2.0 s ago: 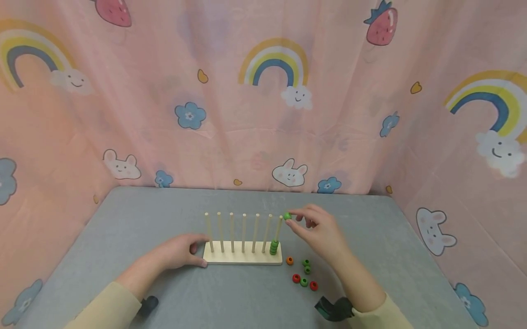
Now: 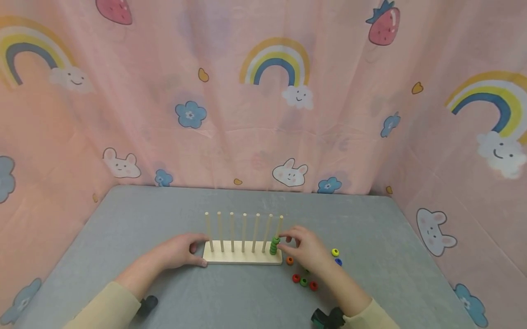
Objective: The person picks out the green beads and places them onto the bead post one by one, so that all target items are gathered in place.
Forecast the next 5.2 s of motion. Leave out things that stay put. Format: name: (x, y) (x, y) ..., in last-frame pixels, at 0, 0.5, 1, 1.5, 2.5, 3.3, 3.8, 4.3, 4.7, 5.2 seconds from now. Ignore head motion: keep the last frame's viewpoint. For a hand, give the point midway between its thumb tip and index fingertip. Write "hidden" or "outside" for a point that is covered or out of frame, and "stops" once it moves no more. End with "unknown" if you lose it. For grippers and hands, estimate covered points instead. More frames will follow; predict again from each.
green bead: (306, 263) (306, 263) (306, 263) (307, 262) (307, 252) (297, 221) (287, 216) (282, 215) (281, 218) (279, 229)
right hand: (284, 241) (293, 245) (314, 257) (314, 262) (313, 254) (304, 223) (295, 217) (289, 216) (287, 219) (286, 231)

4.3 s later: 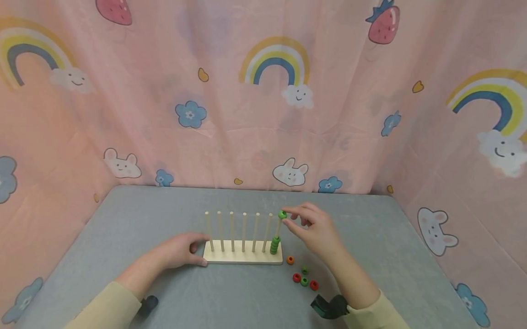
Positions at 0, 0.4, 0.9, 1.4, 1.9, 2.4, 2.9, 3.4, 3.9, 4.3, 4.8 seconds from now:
green bead: (282, 215) (281, 217) (279, 228) (278, 236) stops
green bead: (305, 271) (305, 271) (305, 271) (305, 271) (305, 271) (305, 271) (304, 270) (305, 268) (305, 262) (299, 247) (294, 217)
right hand: (289, 216) (287, 218) (286, 230) (285, 238) (293, 248) (309, 267) (311, 271) (311, 271) (311, 263) (306, 249) (301, 220)

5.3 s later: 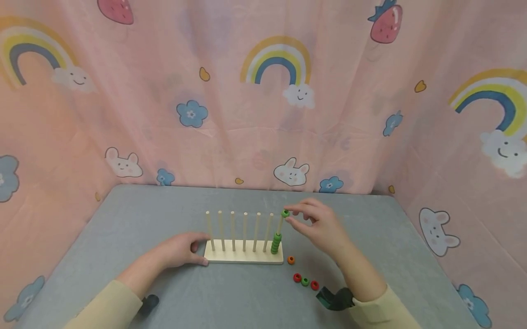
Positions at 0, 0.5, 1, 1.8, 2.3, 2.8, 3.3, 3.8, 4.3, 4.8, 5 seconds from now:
green bead: (286, 214) (283, 215) (280, 223) (278, 233) stops
green bead: (305, 281) (305, 281) (305, 281) (305, 281) (305, 281) (305, 281) (305, 281) (306, 280) (307, 274) (307, 259) (305, 250)
right hand: (292, 215) (289, 216) (287, 225) (288, 237) (298, 252) (312, 271) (310, 280) (309, 281) (311, 275) (312, 260) (311, 252)

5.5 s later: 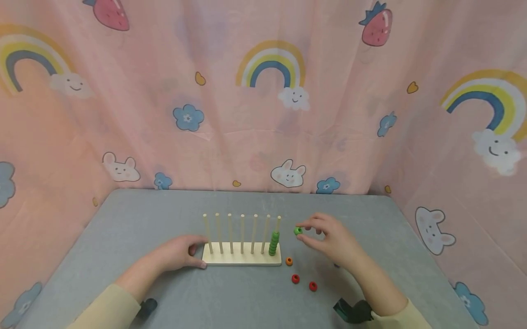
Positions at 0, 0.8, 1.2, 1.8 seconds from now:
green bead: (298, 230) (284, 215) (281, 215) hidden
right hand: (304, 233) (290, 217) (287, 217) unknown

